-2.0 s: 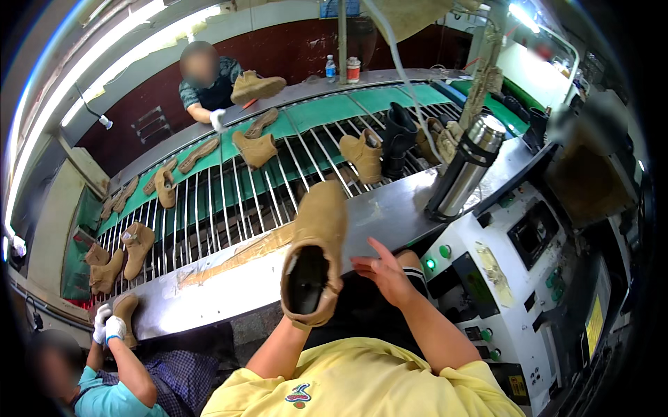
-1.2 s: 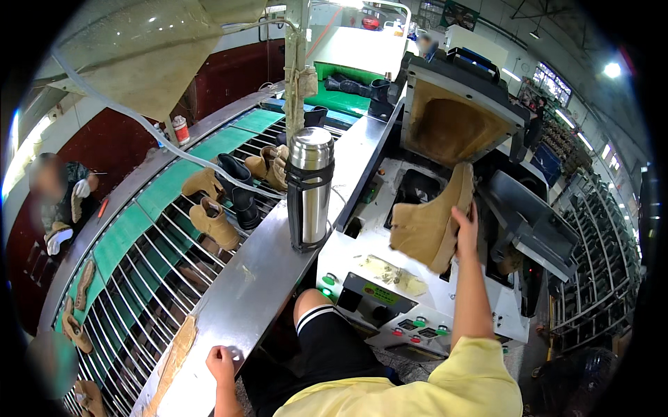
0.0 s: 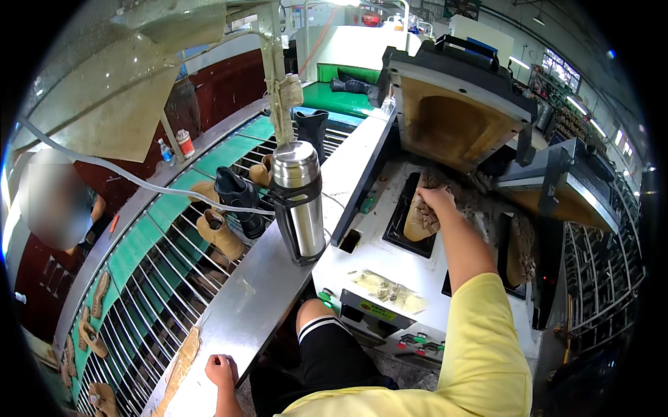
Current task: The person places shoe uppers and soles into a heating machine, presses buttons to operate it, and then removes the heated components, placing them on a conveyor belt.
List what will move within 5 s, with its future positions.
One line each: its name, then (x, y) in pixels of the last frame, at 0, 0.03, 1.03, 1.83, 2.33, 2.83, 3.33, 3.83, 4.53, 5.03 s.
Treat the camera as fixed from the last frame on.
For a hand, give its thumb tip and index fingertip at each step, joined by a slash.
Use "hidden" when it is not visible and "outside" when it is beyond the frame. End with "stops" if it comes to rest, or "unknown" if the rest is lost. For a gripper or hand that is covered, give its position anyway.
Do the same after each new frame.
tan suede boot: (424, 208) (427, 208) (424, 210) (490, 229) (490, 229) hidden hidden hidden hidden hidden
tan suede boot: (520, 250) (520, 250) (520, 250) (522, 244) (521, 248) (547, 322) (356, 317) (171, 318) (198, 278) (201, 277)
tan suede boot: (205, 192) (205, 192) (205, 192) (205, 192) (205, 192) (205, 192) (205, 192) (205, 192) (203, 190) (228, 183)
left hand: (220, 356)/(221, 359) (220, 356)/(221, 359) (222, 357)/(223, 360) (302, 298)/(315, 298) (253, 344)/(260, 342) (315, 355)/(321, 352) (281, 380)/(290, 328) (167, 333)/(162, 325) (214, 294)/(192, 290) (221, 296)/(189, 295)
right hand: (420, 191)/(447, 183) (420, 190)/(447, 183) (407, 221)/(417, 197) (517, 268)/(533, 256) (521, 251)/(538, 231) (523, 317)/(531, 317) (360, 368)/(354, 334) (288, 368)/(287, 359) (214, 192)/(218, 192) (243, 180)/(252, 177)

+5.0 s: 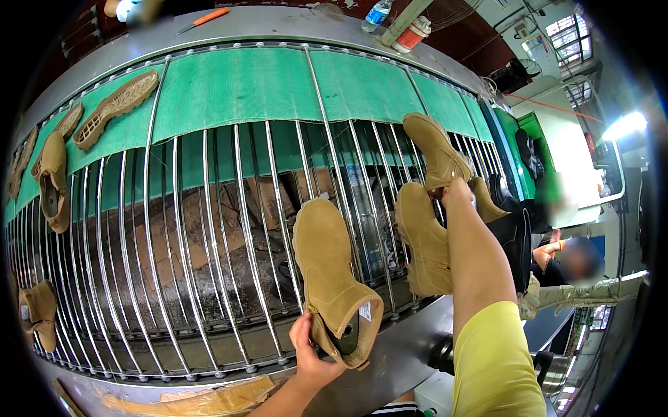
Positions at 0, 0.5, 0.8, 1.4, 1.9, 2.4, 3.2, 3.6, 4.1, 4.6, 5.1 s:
tan suede boot: (334, 281) (338, 280) (336, 280) (342, 277) (380, 267) stops
tan suede boot: (436, 153) (434, 150) (434, 146) (444, 169) outside outside outside outside outside outside outside
left hand: (354, 347)/(308, 319) (342, 347)/(309, 320) (341, 349)/(308, 321) (341, 348)/(315, 321) outside/(340, 412) outside outside outside outside (401, 398)/(399, 399) (401, 393)/(401, 394)
right hand: (454, 175)/(460, 179) (431, 173)/(435, 188) (434, 170)/(430, 175) (520, 162)/(520, 177) outside outside outside outside outside outside outside

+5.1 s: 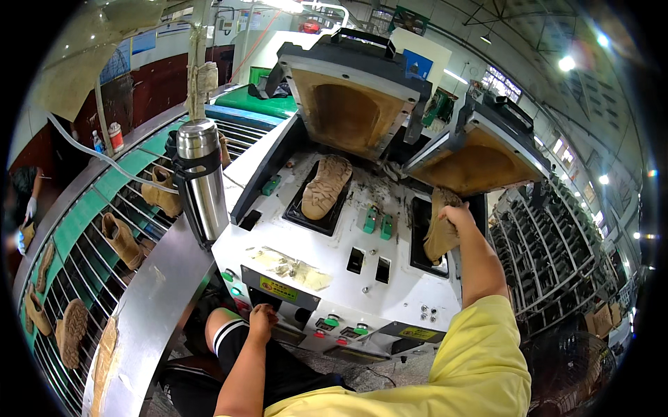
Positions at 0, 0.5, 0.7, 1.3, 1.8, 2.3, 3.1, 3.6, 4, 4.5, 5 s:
tan suede boot: (326, 187) (326, 187) (326, 187) (326, 187) (323, 188) (330, 183) (183, 293) (88, 294) (103, 271) (114, 263) (114, 263)
tan suede boot: (71, 333) (71, 333) (71, 333) (71, 333) (71, 333) (71, 333) (71, 333) (71, 333) (71, 333) (77, 313) (64, 322)
left hand: (267, 306)/(271, 306) (284, 313)/(285, 314) (313, 337)/(310, 336) (315, 336)/(315, 334) (190, 341)/(193, 343) (198, 343)/(203, 344) (166, 354)/(173, 316) (91, 296)/(87, 295) (117, 282)/(100, 279) (90, 350)/(71, 327) (72, 337)/(50, 312)
right hand: (443, 216)/(469, 204) (436, 231)/(449, 225) (459, 286)/(459, 288) (393, 356)/(392, 354) (317, 180)/(343, 164) (323, 174)/(355, 157) (224, 325)/(213, 299) (235, 352)/(236, 350) (238, 346)/(239, 346) (229, 345)/(232, 344) (246, 339)/(242, 321)

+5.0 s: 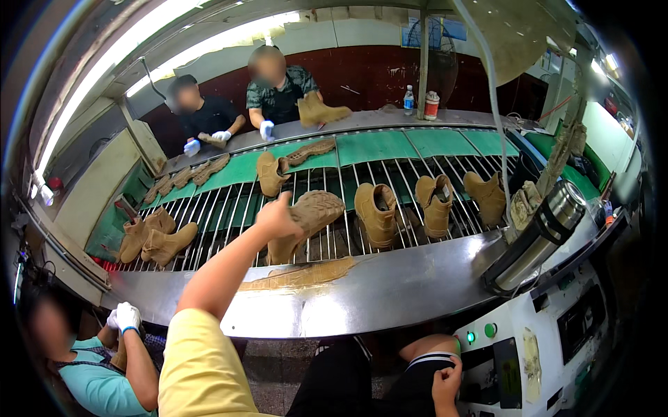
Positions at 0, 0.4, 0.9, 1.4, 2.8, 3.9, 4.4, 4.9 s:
tan suede boot: (305, 221) (329, 324) (494, 366) (609, 319) (595, 311) (599, 331) (599, 331) hidden
left hand: (297, 234)/(289, 197) (278, 354)/(310, 323) (378, 371)/(382, 366) (319, 311)/(321, 313) (306, 304)/(307, 309) (427, 318)/(428, 312) (414, 305)/(416, 309) (353, 292)/(355, 294)
right hand: (436, 372)/(450, 358) (394, 360)/(397, 329) (519, 378)/(512, 351) unknown

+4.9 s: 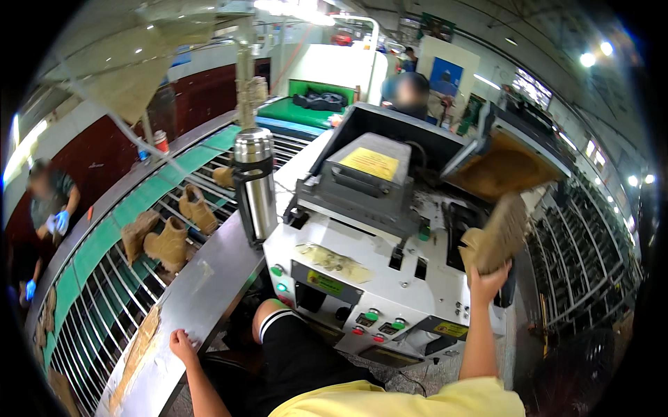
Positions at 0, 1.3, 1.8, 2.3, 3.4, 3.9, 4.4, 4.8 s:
tan suede boot: (494, 240) (125, 292) (137, 278) stops
tan suede boot: (138, 232) (138, 232) (146, 223) (151, 226) (243, 329) (431, 273) (486, 226) (478, 236)
left hand: (181, 331)/(185, 330) (139, 304)/(127, 305) (145, 247)/(138, 230) (152, 231)/(143, 218) (252, 378)/(250, 364) (213, 353)/(215, 354) (244, 338)/(246, 339) (236, 333)/(238, 333)
right hand: (478, 266)/(509, 257) (205, 318)/(205, 317) (190, 311)/(191, 310) (189, 313)/(191, 313) (279, 317)/(242, 316) (447, 282)/(452, 258) (486, 211)/(506, 198) (471, 224)/(488, 216)

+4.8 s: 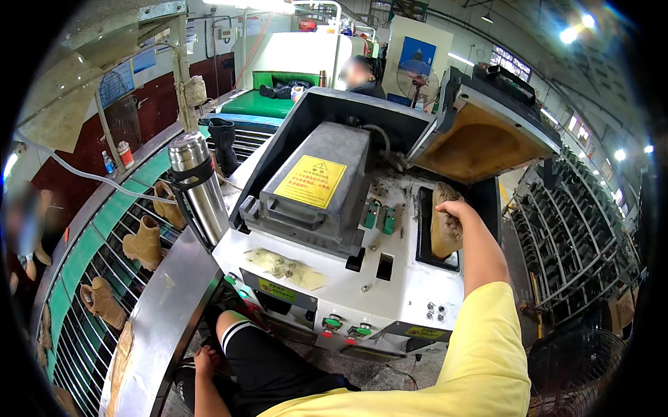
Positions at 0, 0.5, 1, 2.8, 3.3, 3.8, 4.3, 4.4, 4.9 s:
tan suede boot: (144, 243) (144, 243) (144, 243) (334, 187) (337, 180) (362, 211) (183, 310) (161, 307) (138, 271)
left hand: (204, 347)/(207, 348) (217, 339)/(219, 339) (345, 350)/(344, 348) unknown
right hand: (437, 208)/(456, 197) (429, 230)/(444, 209) (472, 328)/(467, 335) (300, 175)/(331, 154) (315, 165)/(335, 152) (330, 244)/(344, 223) (191, 331)/(186, 311) (202, 331)/(197, 316) (243, 357)/(243, 355)

